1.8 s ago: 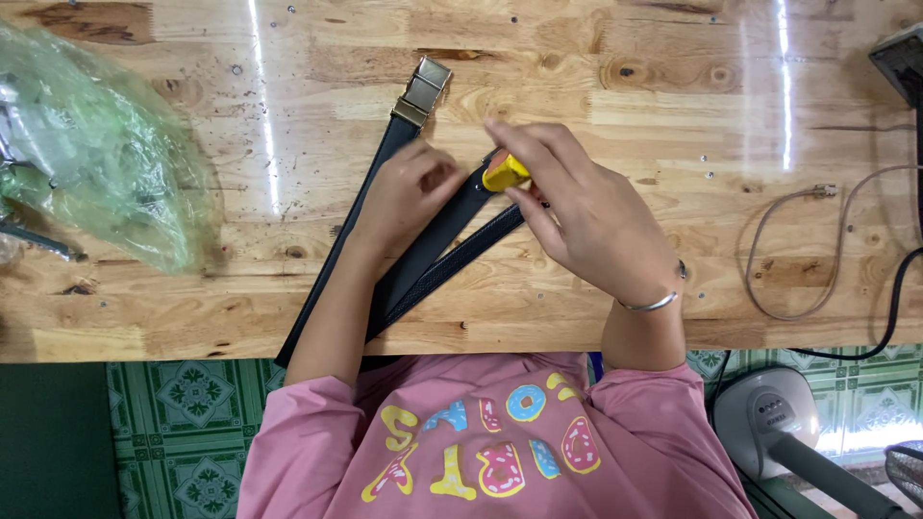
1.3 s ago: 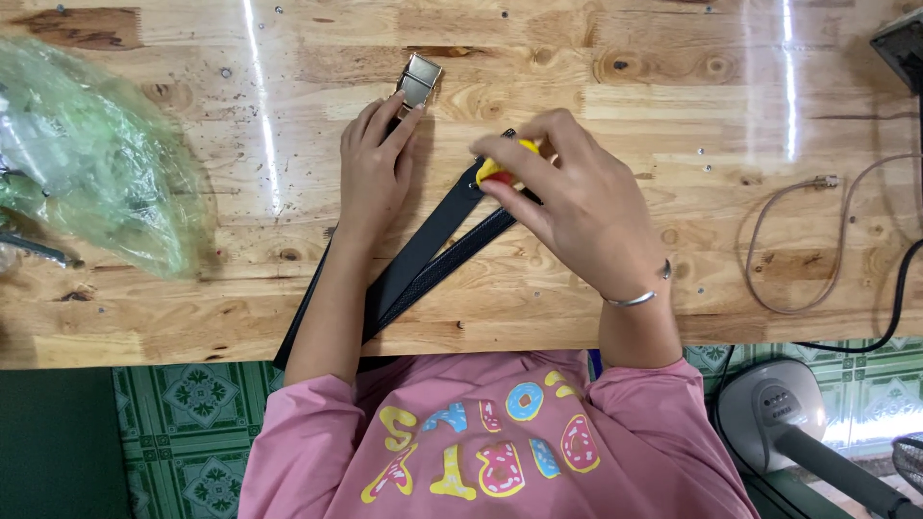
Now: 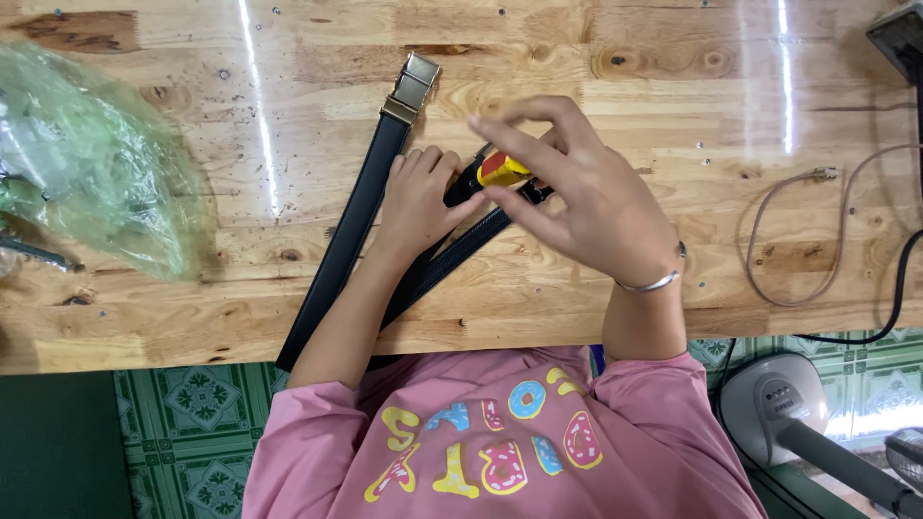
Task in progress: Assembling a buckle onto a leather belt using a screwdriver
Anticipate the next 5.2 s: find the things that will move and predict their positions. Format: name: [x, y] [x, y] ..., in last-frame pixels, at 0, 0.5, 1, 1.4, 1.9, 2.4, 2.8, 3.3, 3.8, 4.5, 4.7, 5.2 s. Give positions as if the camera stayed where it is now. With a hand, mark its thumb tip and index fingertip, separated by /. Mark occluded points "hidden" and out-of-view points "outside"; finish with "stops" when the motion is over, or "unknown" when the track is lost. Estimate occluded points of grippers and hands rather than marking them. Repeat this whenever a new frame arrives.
yellow and red screwdriver: [500, 169] [499, 165] [508, 162] [514, 164] [504, 176] [512, 170] [621, 141] [648, 154] [645, 162] [628, 139] stops
black belt with silver pin buckle: [418, 271] [465, 193] [467, 191] [478, 190] [477, 201] [478, 196] [489, 189] [501, 180] [428, 253] stops
left hand: [487, 191]/[457, 172] [492, 186]/[454, 180] [500, 185]/[468, 158] [501, 184]/[472, 160] [496, 189]/[473, 161] [498, 189]/[470, 163] [504, 197]/[480, 144] [509, 203]/[503, 180] [495, 218]/[498, 181] [498, 222]/[501, 178] [494, 220]/[501, 178] [485, 222]/[499, 180]
right hand: [494, 183]/[480, 127] [501, 178]/[483, 126] [509, 178]/[492, 107] [517, 180]/[496, 111] [487, 189]/[476, 142] [482, 175]/[507, 152] [595, 136]/[654, 78] [738, 121]/[705, 125] [737, 136]/[703, 132] [708, 132]/[684, 128] [703, 129]/[679, 125] [698, 130]/[679, 123]

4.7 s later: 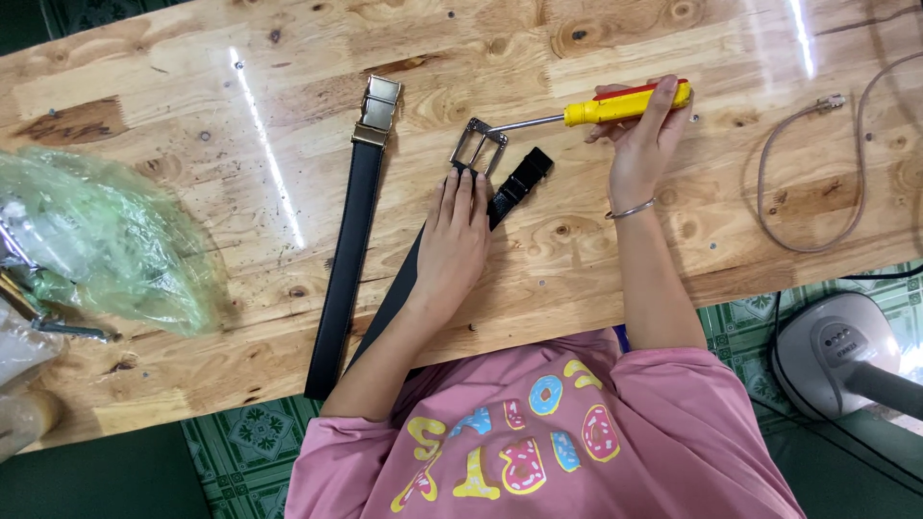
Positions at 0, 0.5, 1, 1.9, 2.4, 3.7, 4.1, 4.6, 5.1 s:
yellow and red screwdriver: [594, 110] [593, 110] [598, 111] [590, 117] [589, 114] [592, 111] [607, 107] [624, 133] [618, 130]
left hand: [484, 218]/[481, 177] [475, 223]/[480, 179] [478, 219]/[480, 178] [483, 214]/[480, 176] [483, 215]/[479, 177] [472, 218]/[479, 177] [471, 220]/[480, 177] [478, 217]/[488, 179] [503, 217]/[521, 198]
right hand: [672, 86]/[652, 85] [667, 89]/[651, 83] [689, 98]/[663, 79] [675, 98]/[657, 84] [673, 92]/[653, 79] [673, 86]/[659, 76] [700, 88]/[680, 74] [712, 92]/[701, 74] [685, 79]/[669, 78]

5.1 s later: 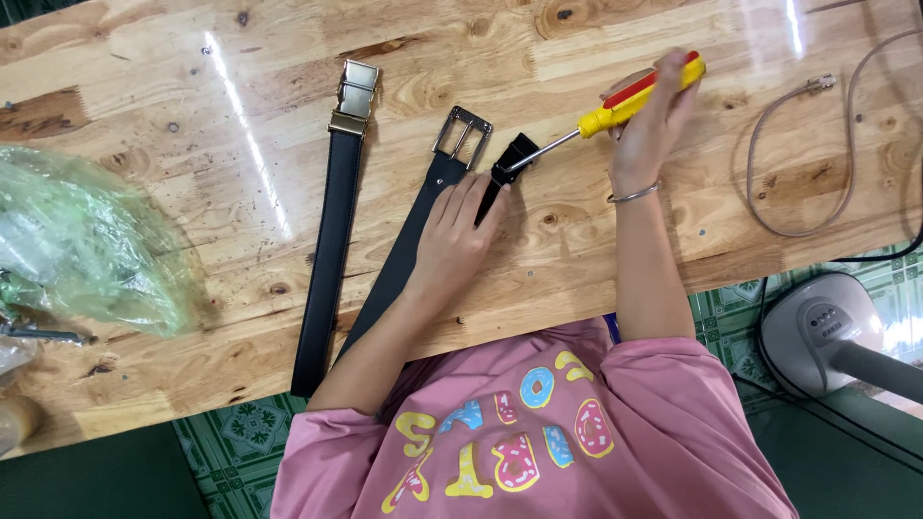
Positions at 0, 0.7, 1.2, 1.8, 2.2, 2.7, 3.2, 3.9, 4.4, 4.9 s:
right hand: [674, 61]/[657, 60] [627, 58]/[622, 73] [644, 58]/[639, 68] [637, 62]/[636, 70] [630, 62]/[627, 71] stops

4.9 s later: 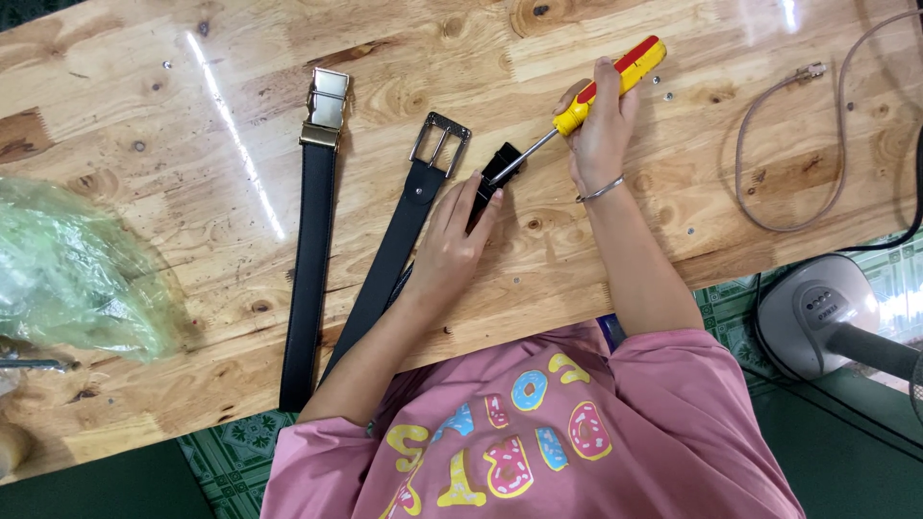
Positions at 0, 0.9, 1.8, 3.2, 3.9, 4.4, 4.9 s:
yellow and red screwdriver: [578, 111] [573, 127] [529, 151] [535, 151] [598, 129] [648, 107] [651, 111]
narrow black belt with black buckle: [477, 206] [476, 208] [490, 185] [489, 188] [471, 212] [468, 204] [472, 200]
left hand: [473, 217]/[500, 192] [480, 218]/[498, 193] [490, 209]/[483, 190] [494, 203]/[477, 207] [495, 203]/[473, 192] [495, 218]/[486, 193] [493, 207]/[493, 184]
right hand: [603, 60]/[603, 71] [584, 70]/[581, 86] [527, 94]/[517, 102] [525, 88]/[526, 108] [647, 43]/[602, 78] [720, 36]/[669, 69] [721, 42]/[674, 74]

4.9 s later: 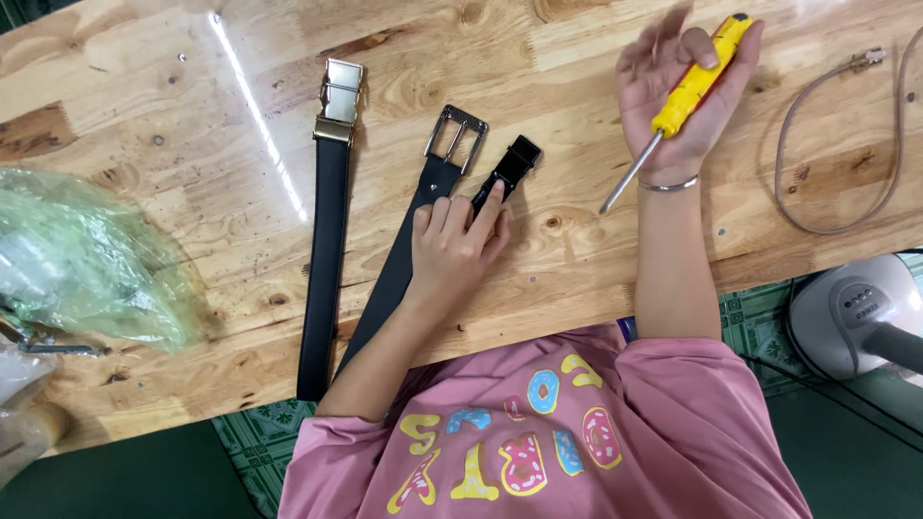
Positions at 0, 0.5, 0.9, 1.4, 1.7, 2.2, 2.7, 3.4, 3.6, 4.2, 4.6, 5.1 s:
yellow and red screwdriver: [675, 111] [648, 134] [658, 143] [651, 135] [651, 129] [626, 136] [656, 145] [647, 133] [638, 135] [626, 140] [622, 140] [613, 133]
black belt with silver pin buckle: [399, 252] [399, 252] [399, 252] [399, 252] [399, 252] [399, 252] [430, 194] [433, 188] [433, 188] [439, 189] stops
left hand: [502, 210]/[502, 186] [507, 204]/[498, 189] [498, 213]/[496, 188] [474, 213]/[496, 190] [491, 210]/[498, 192] [483, 231]/[492, 205] [455, 203]/[403, 160] [450, 196]/[412, 162] [450, 196]/[413, 161] [452, 194]/[418, 159] [457, 197]/[419, 158] [460, 193]/[423, 154]
right hand: [757, 35]/[702, 71] [695, 33]/[652, 85] [645, 56]/[641, 130] [656, 56]/[629, 133] [663, 56]/[629, 126] [670, 50]/[614, 111] [660, 57]/[639, 130] [662, 42]/[632, 114] [657, 42]/[625, 116] [645, 44]/[614, 124] [644, 43]/[611, 123] [646, 41]/[602, 114]

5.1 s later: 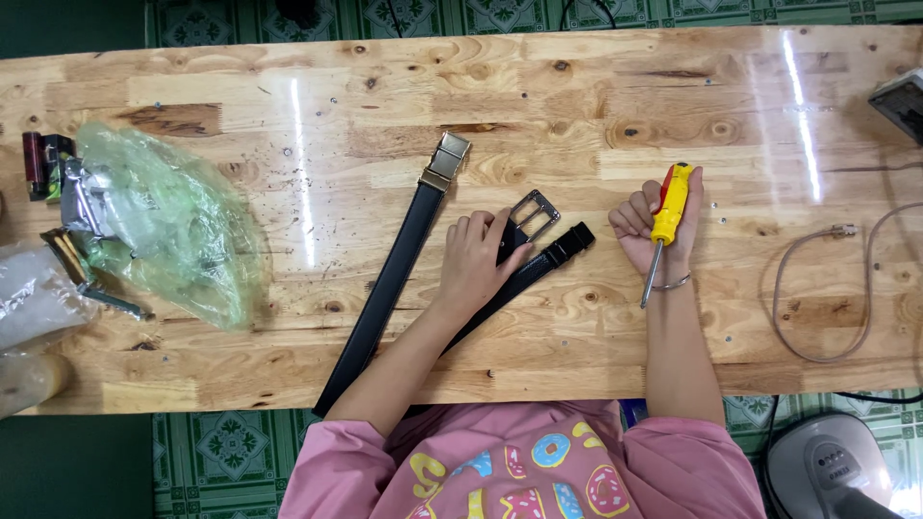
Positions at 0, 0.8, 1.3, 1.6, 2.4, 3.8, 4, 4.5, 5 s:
yellow and red screwdriver: [665, 226] [613, 211] [608, 210] [609, 215] [594, 256] [619, 216] [596, 230] [585, 245] [548, 228]
black belt with silver pin buckle: [509, 242] [505, 243] [504, 241] [507, 245] [518, 234] [448, 312] [450, 299] stops
left hand: [528, 247]/[507, 210] [534, 244]/[509, 210] [533, 245]/[511, 210] [531, 250]/[511, 213] [527, 236]/[519, 221] [510, 266]/[513, 219] [496, 262]/[496, 214] [496, 252]/[492, 225] [503, 249]/[487, 227]
right hand: [699, 169]/[659, 211] [652, 188]/[631, 198] [641, 191]/[629, 199] [626, 204]/[629, 209] [583, 254]/[596, 246] [668, 200]/[652, 195] [635, 217]/[625, 215] [613, 241]/[609, 232] [525, 231]/[551, 193]

